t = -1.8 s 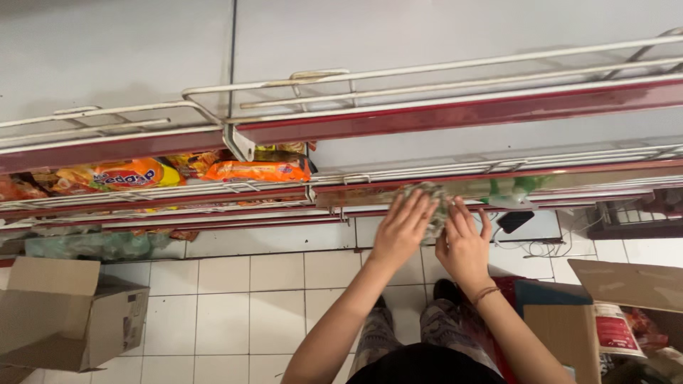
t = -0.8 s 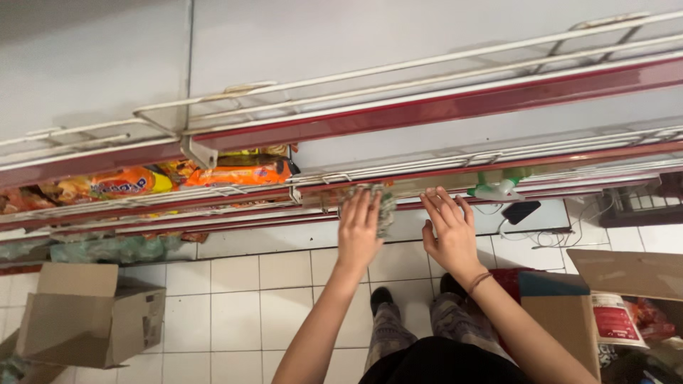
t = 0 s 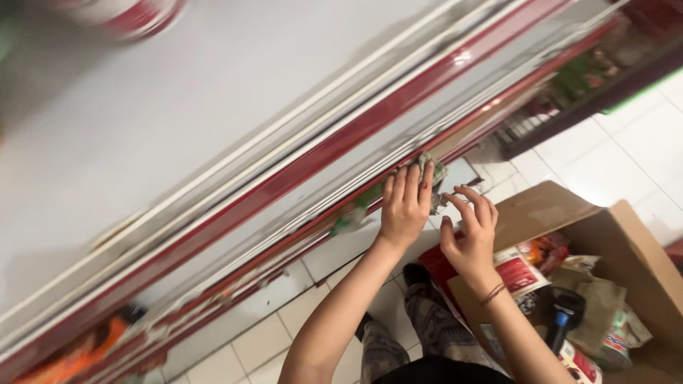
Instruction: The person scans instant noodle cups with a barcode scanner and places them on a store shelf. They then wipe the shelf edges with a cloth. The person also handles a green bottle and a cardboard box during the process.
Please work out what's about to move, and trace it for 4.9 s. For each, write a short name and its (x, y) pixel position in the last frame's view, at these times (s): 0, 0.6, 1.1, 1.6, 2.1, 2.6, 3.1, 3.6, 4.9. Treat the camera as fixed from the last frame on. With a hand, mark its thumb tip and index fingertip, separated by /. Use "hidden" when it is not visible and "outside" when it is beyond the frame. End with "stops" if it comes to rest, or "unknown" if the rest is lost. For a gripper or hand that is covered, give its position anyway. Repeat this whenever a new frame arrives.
green checked cloth: (429, 179) (524, 96) (562, 56) (573, 291) (629, 335) (571, 324) (601, 353) stops
olive-brown rag: (596, 307) (596, 307) (596, 307) (596, 307) (600, 264) (625, 202) (566, 237) stops
black barcode scanner: (561, 317) (561, 317) (561, 317) (561, 317) (561, 317) (561, 317) (576, 300) (550, 302) (326, 354)
left hand: (423, 183)/(427, 162) (539, 100)/(559, 73) (593, 70)/(590, 17) (598, 299)/(627, 272) (598, 250)/(600, 226) (628, 198)/(636, 176) (585, 322)/(583, 271) (533, 324)/(533, 286) outside/(351, 353)
right hand: (448, 220)/(448, 197) (529, 205)/(539, 181) (579, 192)/(595, 173) (623, 264)/(627, 254) (663, 325)/outside (590, 319)/(594, 313) (605, 284)/(646, 254) (615, 300)/(665, 267) (445, 379)/(509, 296)

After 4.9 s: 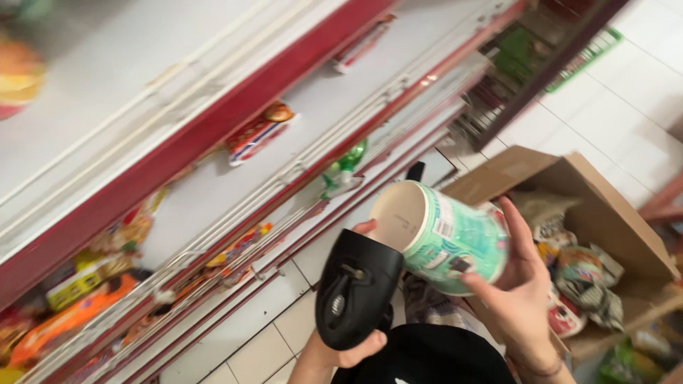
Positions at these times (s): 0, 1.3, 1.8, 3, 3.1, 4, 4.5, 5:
black barcode scanner: (357, 288) (350, 271) (348, 271) (324, 287) (310, 277) (217, 148) (244, 152) (242, 149)
green Sedaap noodle cup: (440, 237) (425, 226) (408, 189) (300, 156) (285, 132) outside (99, 17) (90, 13)
left hand: (381, 335)/(380, 280) (379, 319)/(359, 266) (386, 323)/(361, 267) (316, 298)/(269, 253) (284, 289)/(192, 238) (231, 186)/(171, 133) (244, 187)/(184, 142) (240, 193)/(183, 148)
right hand: (463, 274)/(503, 205) (449, 259)/(510, 171) (447, 228)/(464, 132) (360, 199)/(358, 95) (349, 182)/(337, 95) (209, 75)/outside (206, 86)/(196, 39) (195, 79)/outside

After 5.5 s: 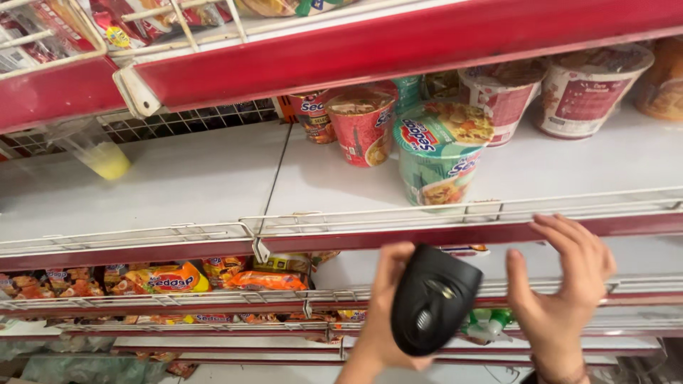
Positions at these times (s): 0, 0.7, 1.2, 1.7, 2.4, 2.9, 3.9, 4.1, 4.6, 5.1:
black barcode scanner: (433, 299) outside outside outside outside outside outside outside outside outside
white-red Goreng noodle cup: hidden hidden outside outside outside outside outside outside (445, 383) (434, 379)
left hand: (449, 341)/(433, 272) outside outside outside outside outside outside outside outside outside
right hand: (515, 253)/(536, 231) outside outside outside outside outside outside outside/(481, 376) (486, 368)/(452, 359) (465, 369)/(453, 351)

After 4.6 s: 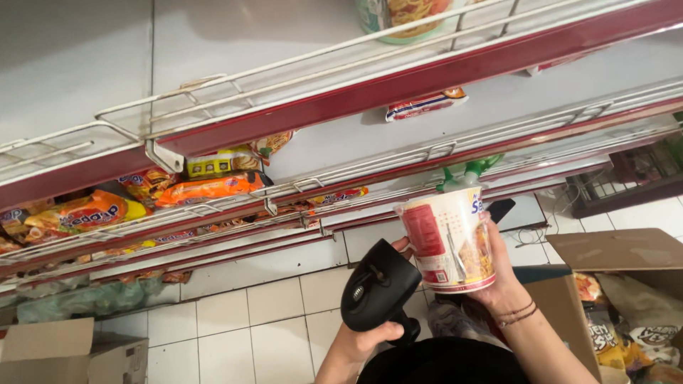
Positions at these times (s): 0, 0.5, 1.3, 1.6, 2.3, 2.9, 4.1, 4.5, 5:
black barcode scanner: (380, 286) (381, 294) (410, 323) (446, 340) (438, 319) (410, 270) (540, 83) (510, 89) (532, 93)
white-red Goreng noodle cup: (448, 240) (437, 239) (472, 233) (467, 239) (474, 228) (528, 210) outside outside outside
left hand: (398, 331)/(398, 257) (404, 336)/(402, 276) (426, 361)/(409, 302) (449, 367)/(449, 323) (451, 338)/(445, 303) (457, 289)/(456, 227) (591, 154)/outside (557, 136)/(511, 33) (570, 144)/(558, 66)
right hand: (486, 216)/(450, 217) (466, 222)/(451, 209) (519, 230)/(469, 212) (516, 232)/(467, 215) (505, 234)/(474, 213) (561, 237)/(498, 169) (563, 7)/outside (553, 41)/outside (532, 55)/outside

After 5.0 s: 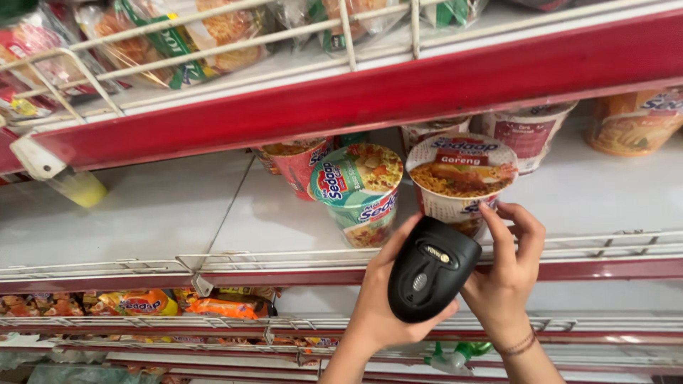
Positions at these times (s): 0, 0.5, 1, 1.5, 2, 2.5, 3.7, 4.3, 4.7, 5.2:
black barcode scanner: (431, 269) (423, 301) outside outside outside outside outside outside outside outside
white-red Goreng noodle cup: (461, 181) (435, 187) stops
left hand: (454, 309)/(445, 257) (437, 330)/(436, 293) outside outside outside outside outside outside outside outside
right hand: (450, 243)/(488, 203) (455, 263)/(490, 234) outside outside outside outside outside outside outside outside

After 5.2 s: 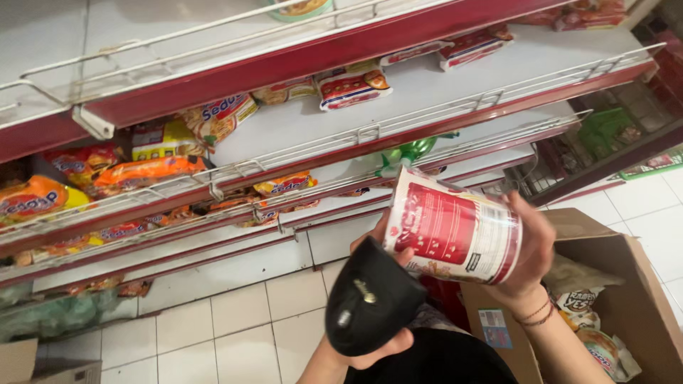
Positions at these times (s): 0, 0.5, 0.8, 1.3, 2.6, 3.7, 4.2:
black barcode scanner: (371, 299) (346, 279) (394, 271) (415, 241) (560, 152) outside (489, 105)
white-red Goreng noodle cup: (454, 229) (419, 207) (425, 186) (444, 169) (577, 66) outside outside
left hand: (423, 334)/(417, 247) (388, 299)/(378, 248) (414, 301)/(400, 253) (436, 270)/(419, 231) (557, 125)/(517, 55) (538, 49)/outside (506, 125)/(502, 89)
right hand: (445, 258)/(533, 215) (419, 252)/(457, 190) (421, 230)/(462, 178) (439, 208)/(486, 167) (556, 130)/(598, 57) outside (577, 15)/outside

